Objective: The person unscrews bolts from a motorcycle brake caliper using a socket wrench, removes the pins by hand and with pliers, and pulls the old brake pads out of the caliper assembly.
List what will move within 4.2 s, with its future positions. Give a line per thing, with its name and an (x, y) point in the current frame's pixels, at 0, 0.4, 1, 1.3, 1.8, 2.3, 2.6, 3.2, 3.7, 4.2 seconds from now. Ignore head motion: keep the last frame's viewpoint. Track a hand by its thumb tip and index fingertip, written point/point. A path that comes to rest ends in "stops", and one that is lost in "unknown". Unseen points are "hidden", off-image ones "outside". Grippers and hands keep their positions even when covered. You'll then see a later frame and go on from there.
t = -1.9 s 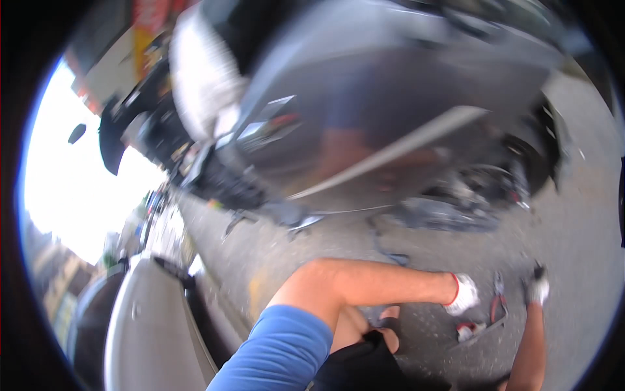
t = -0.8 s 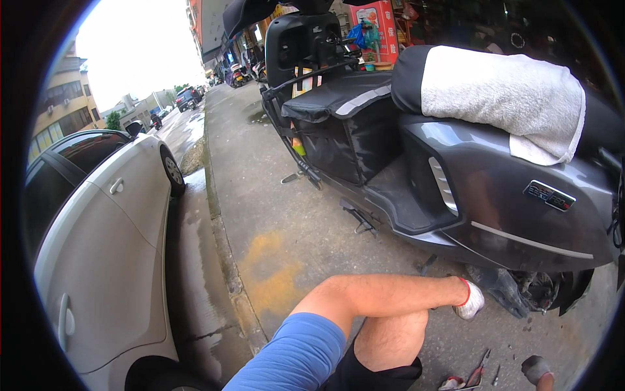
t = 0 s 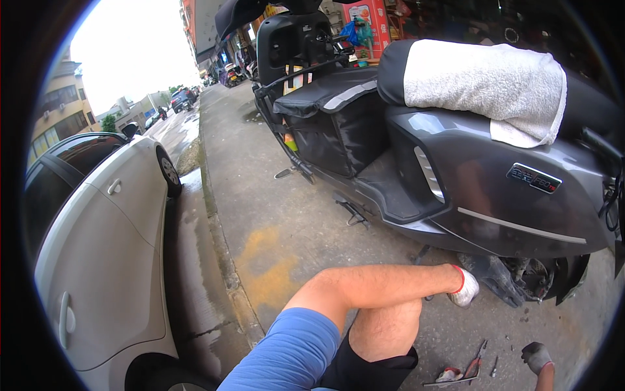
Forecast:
left hand: (465, 303)/(462, 299) (466, 303)/(465, 300) (459, 305)/(458, 298) (459, 305)/(457, 298) (460, 304)/(458, 299) (513, 302)/(511, 296) (533, 281)/(529, 276) (538, 273)/(527, 289) (538, 271)/(528, 287) (539, 276)/(527, 288)
right hand: (525, 355)/(524, 353) (526, 357)/(524, 355) (519, 356)/(520, 352) (521, 357)/(522, 353) (525, 350)/(525, 348) (541, 307)/(532, 304) (528, 304)/(520, 297) (536, 290)/(528, 282) (539, 292)/(533, 282) (538, 293)/(532, 285)

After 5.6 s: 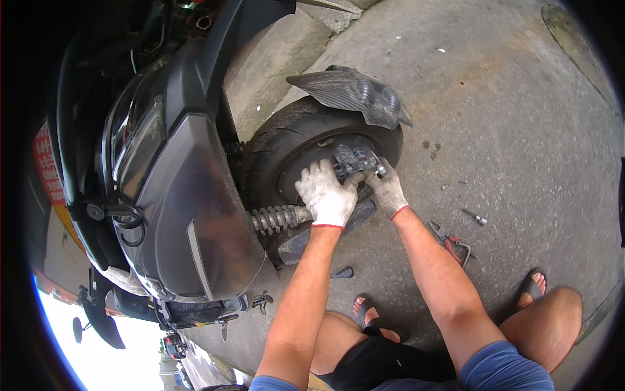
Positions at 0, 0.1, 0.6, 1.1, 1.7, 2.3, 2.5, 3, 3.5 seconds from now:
left hand: (357, 177)/(328, 169) (357, 175)/(328, 168) (339, 171)/(350, 182) (331, 166)/(359, 175) (336, 161)/(365, 173) (345, 155)/(366, 181) (337, 160)/(364, 179) (335, 158)/(362, 180) (343, 156)/(363, 180)
right hand: (363, 170)/(377, 159) (364, 170)/(373, 158) (379, 150)/(372, 154) (375, 153)/(363, 155) (381, 153)/(370, 155) stops

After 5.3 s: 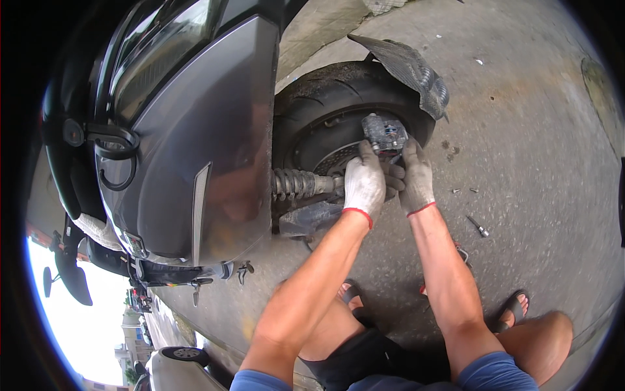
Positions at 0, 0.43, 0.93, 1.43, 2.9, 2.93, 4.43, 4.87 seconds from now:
grey metal brake caliper: (385, 134) (387, 132) (399, 135) (386, 132) (414, 162) (416, 161) (417, 173) (414, 183)
left hand: (366, 138)/(397, 170) (372, 139)/(396, 169) (389, 146)/(406, 168) (372, 130)/(396, 162) (417, 179)/(408, 189) (418, 180)/(407, 185) (394, 220)/(386, 202) (395, 225)/(389, 207)
right hand: (413, 137)/(398, 140) (416, 140)/(403, 146) (421, 141)/(405, 147) (403, 133)/(403, 136) (432, 171)/(418, 165) (430, 173)/(417, 167) (422, 188)/(416, 155) (427, 204)/(416, 165)

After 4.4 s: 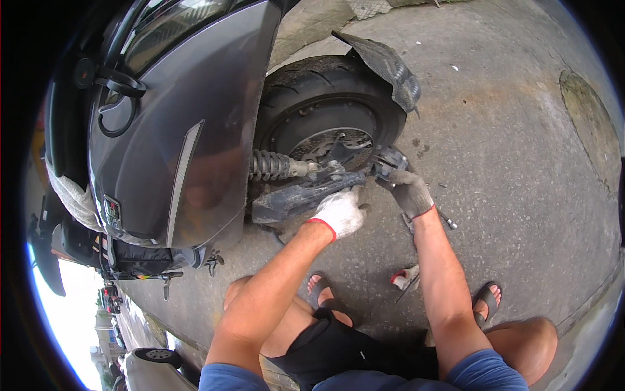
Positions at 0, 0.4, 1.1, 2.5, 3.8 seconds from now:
left hand: (365, 207)/(358, 190) (366, 212)/(360, 196) (371, 215)/(366, 201) stops
right hand: (393, 177)/(388, 147) (398, 193)/(388, 157) (398, 196)/(391, 160) (400, 194)/(393, 161) (400, 190)/(392, 158)

